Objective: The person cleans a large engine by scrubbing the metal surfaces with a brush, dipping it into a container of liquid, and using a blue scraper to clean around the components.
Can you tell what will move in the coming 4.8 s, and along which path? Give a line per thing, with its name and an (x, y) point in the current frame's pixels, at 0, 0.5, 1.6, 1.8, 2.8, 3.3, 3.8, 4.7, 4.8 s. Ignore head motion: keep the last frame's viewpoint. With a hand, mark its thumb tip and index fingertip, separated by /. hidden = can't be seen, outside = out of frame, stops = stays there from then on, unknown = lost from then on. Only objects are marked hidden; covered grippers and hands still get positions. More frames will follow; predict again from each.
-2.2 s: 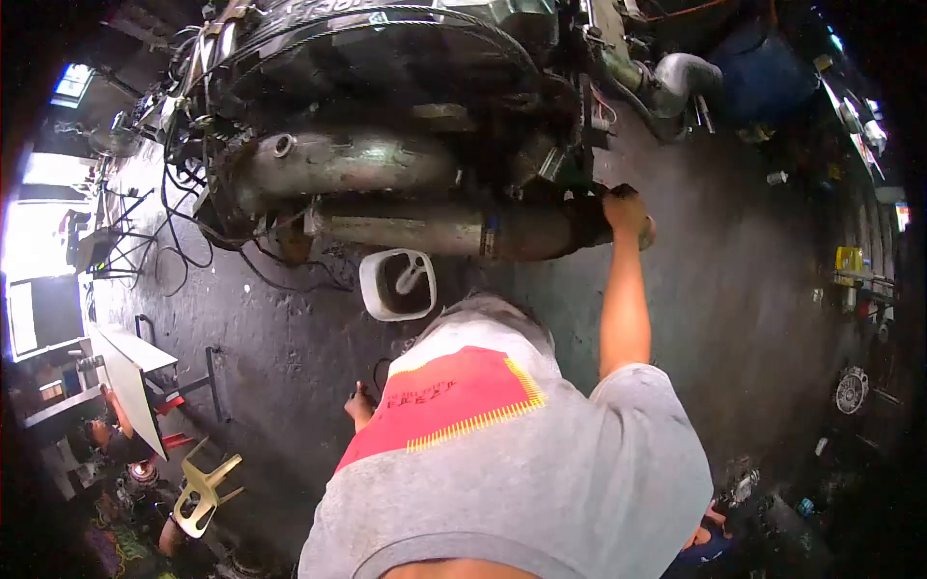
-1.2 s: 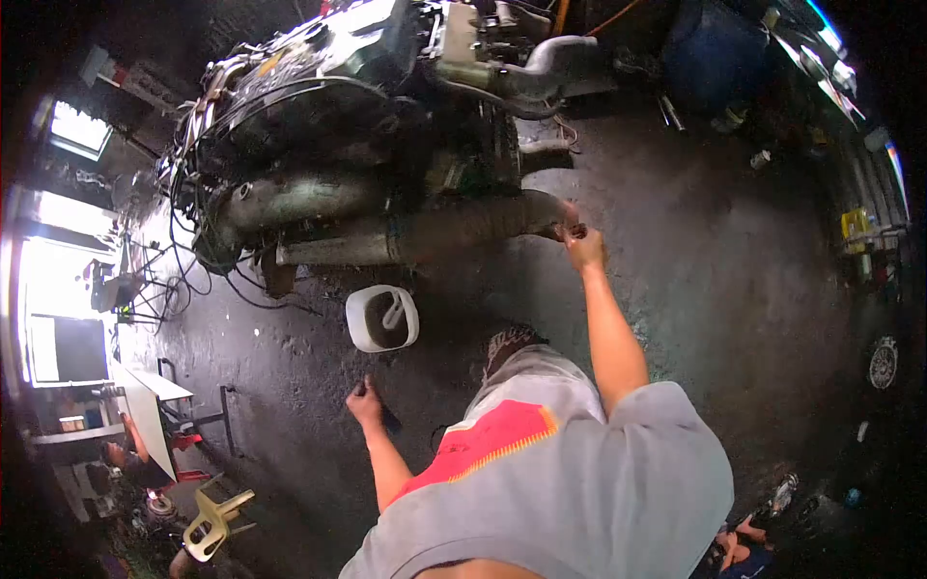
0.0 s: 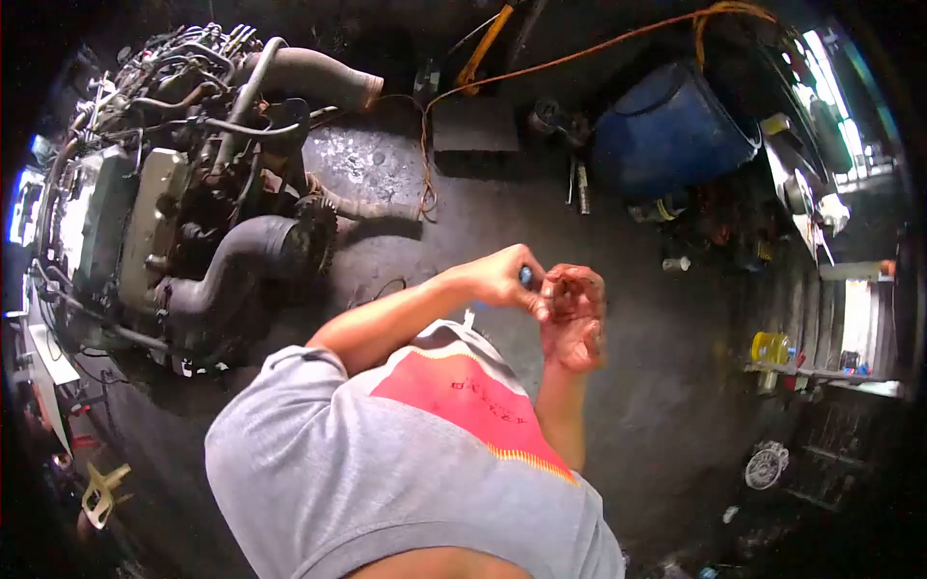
blue scrub brush: (526, 275) (616, 120) (348, 100) (347, 104) (416, 154) (457, 186) (538, 213) (284, 96) (252, 102)
left hand: (543, 315)/(534, 298) (627, 140)/(626, 135) (355, 82)/(345, 105) (350, 91)/(339, 113) (341, 109)/(330, 130) (451, 176)/(439, 181) (520, 196)/(500, 199) (301, 388)/(281, 402) (278, 406)/(266, 414)
right hand: (600, 328)/(578, 262) (673, 132)/(645, 87) outside outside outside outside (518, 198)/(528, 223) (302, 132)/(295, 131) (274, 132)/(268, 132)

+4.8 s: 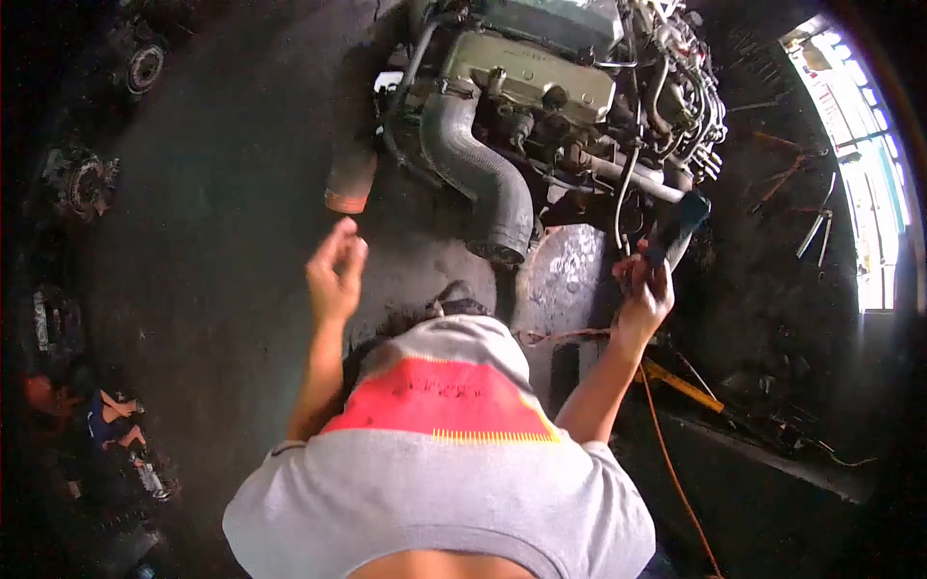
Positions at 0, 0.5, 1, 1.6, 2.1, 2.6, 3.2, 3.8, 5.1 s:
blue scrub brush: (675, 232) (646, 131) (629, 58) (592, 33) (628, 34) (667, 62) (617, 44) (505, 7) (629, 35)
left hand: (362, 240)/(351, 221) (426, 74)/(402, 50) (437, 89)/(409, 50) (468, 118)/(435, 53) (468, 118)/(444, 57) stops
right hand: (644, 257)/(643, 244) (635, 156)/(639, 158) (642, 78)/(647, 71) (607, 26)/(620, 31) (642, 31)/(651, 36) (678, 60)/(692, 71) (629, 40)/(638, 47) (528, 6)/(536, 5) (640, 35)/(650, 54)

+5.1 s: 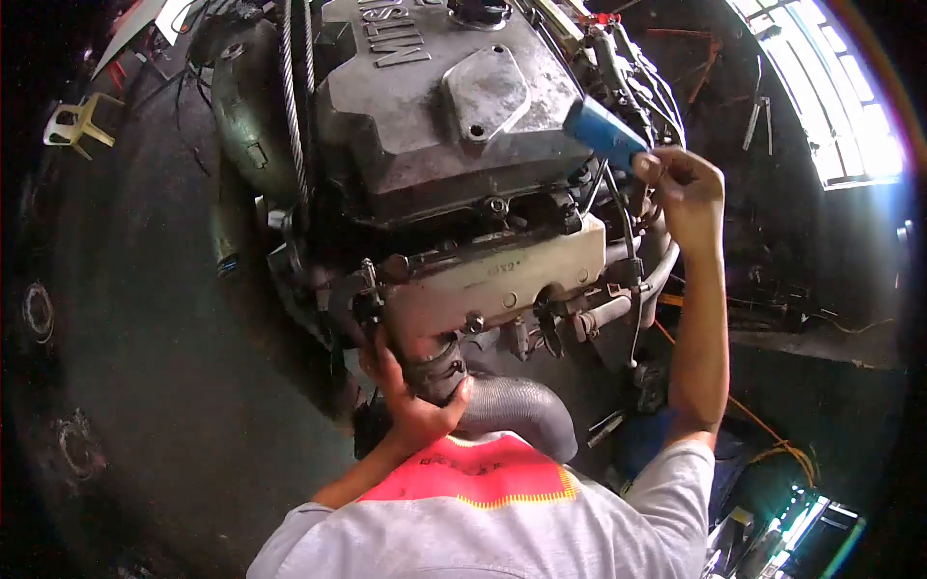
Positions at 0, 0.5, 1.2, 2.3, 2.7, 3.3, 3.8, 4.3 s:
blue scrub brush: (611, 138) (541, 80) (527, 99) (530, 109) (539, 79) (544, 80) (649, 93) (648, 180)
right hand: (640, 156)/(645, 164) (567, 107)/(593, 113) (549, 129)/(571, 143) (540, 145)/(567, 164) (548, 114)/(574, 131) (541, 110)/(573, 132) (658, 124)/(662, 140) (655, 210)/(650, 218)

